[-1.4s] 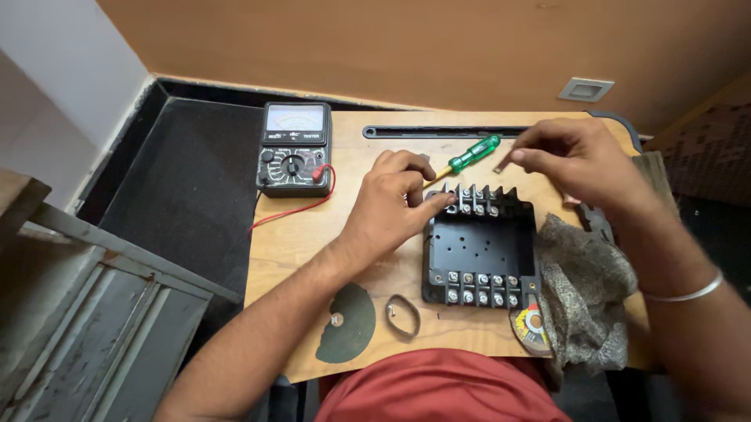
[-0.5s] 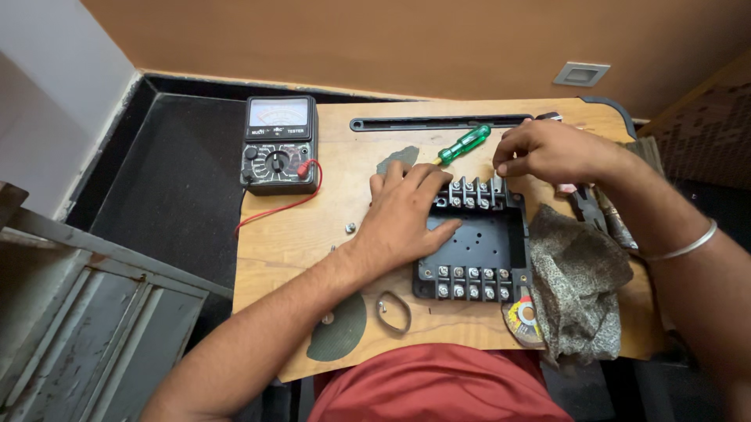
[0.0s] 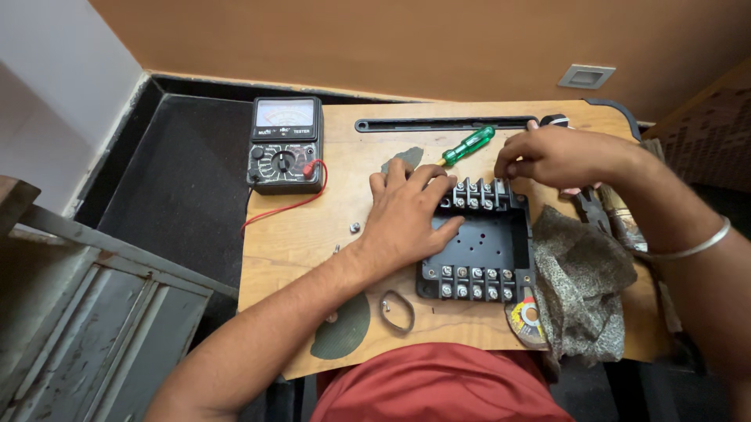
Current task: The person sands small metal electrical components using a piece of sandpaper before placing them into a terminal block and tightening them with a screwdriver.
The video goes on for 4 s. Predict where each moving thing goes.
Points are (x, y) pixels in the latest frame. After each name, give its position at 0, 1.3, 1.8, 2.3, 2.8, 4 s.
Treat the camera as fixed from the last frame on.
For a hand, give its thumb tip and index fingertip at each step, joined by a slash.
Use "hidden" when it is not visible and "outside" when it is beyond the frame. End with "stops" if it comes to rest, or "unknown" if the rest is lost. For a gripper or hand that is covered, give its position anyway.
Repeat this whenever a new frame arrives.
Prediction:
terminal screw with square washer: (354, 227) (354, 227) (354, 227) (354, 227) hidden (525, 183)
left hand: (457, 226)/(452, 182) (455, 224)/(450, 183) (455, 225)/(450, 183) (342, 144)/(339, 136) (343, 237)/(353, 222) (532, 197)/(537, 171)
right hand: (506, 172)/(501, 176) (506, 223)/(499, 173) (503, 218)/(504, 179) (537, 220)/(543, 167) (554, 246)/(558, 211) (542, 186)/(534, 177)

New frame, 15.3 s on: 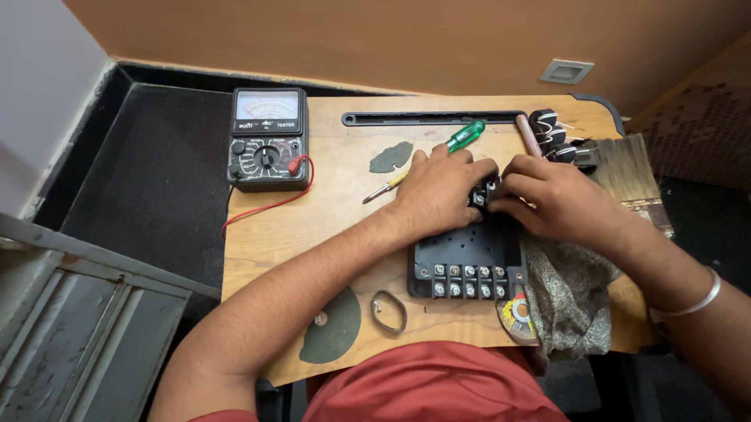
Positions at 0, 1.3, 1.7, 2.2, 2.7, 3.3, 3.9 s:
green-handled screwdriver: (449, 145) (609, 92) (574, 118) (571, 131) (578, 136) (578, 131) (570, 136)
right hand: (496, 210)/(504, 198) (698, 1)/outside (640, 51)/(647, 18) (592, 113)/(638, 28) (594, 116)/(647, 40) (570, 100)/(647, 28) (574, 102)/(647, 31)

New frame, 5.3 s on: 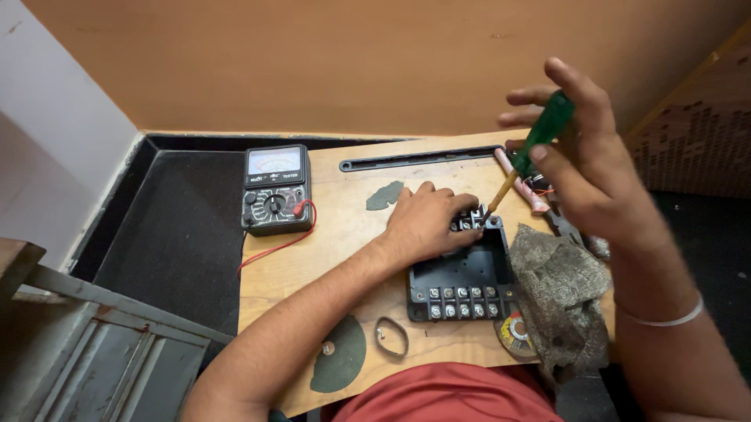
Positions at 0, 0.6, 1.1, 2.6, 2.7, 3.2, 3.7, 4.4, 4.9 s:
green-handled screwdriver: (521, 165) (514, 170) (508, 170) (509, 167) (510, 170) (510, 177) (517, 175) (509, 173) (517, 177)
left hand: (475, 239)/(472, 206) (475, 240)/(472, 205) (474, 239)/(471, 206) (473, 239)/(471, 206) (473, 238)/(472, 205) (456, 241)/(460, 194) (441, 239)/(453, 206) (433, 237)/(440, 203) (433, 239)/(445, 206)
right hand: (529, 139)/(557, 68) (513, 152)/(540, 76) (497, 159)/(529, 83) (517, 152)/(535, 85) (506, 154)/(535, 87) (500, 163)/(535, 97) (511, 136)/(547, 84) (534, 147)/(537, 88) (530, 135)/(550, 100)

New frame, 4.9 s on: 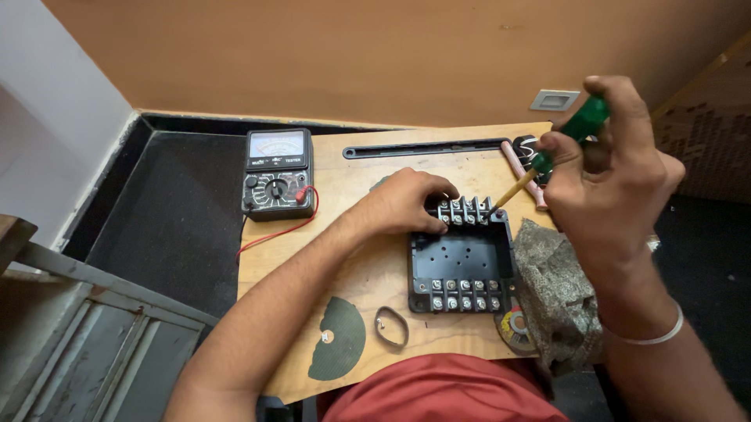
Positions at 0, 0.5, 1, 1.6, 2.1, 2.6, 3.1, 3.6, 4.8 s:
green-handled screwdriver: (540, 165) (559, 160) (533, 152) (503, 149) (481, 148) (472, 150) (476, 148) (472, 146) (470, 147)
left hand: (442, 229)/(455, 196) (440, 231)/(448, 197) (441, 232)/(448, 199) (442, 232)/(448, 198) (441, 234)/(446, 201) (438, 240)/(456, 186) (457, 179)/(461, 166) (464, 186)/(467, 169) (458, 192)/(461, 179)
right hand: (555, 122)/(582, 85) (586, 112)/(626, 75) (567, 106)/(596, 72) (521, 114)/(541, 75) (508, 60)/(511, 82) (476, 67)/(495, 81) (523, 110)/(489, 71) (478, 112)/(485, 84) (476, 110)/(483, 83)

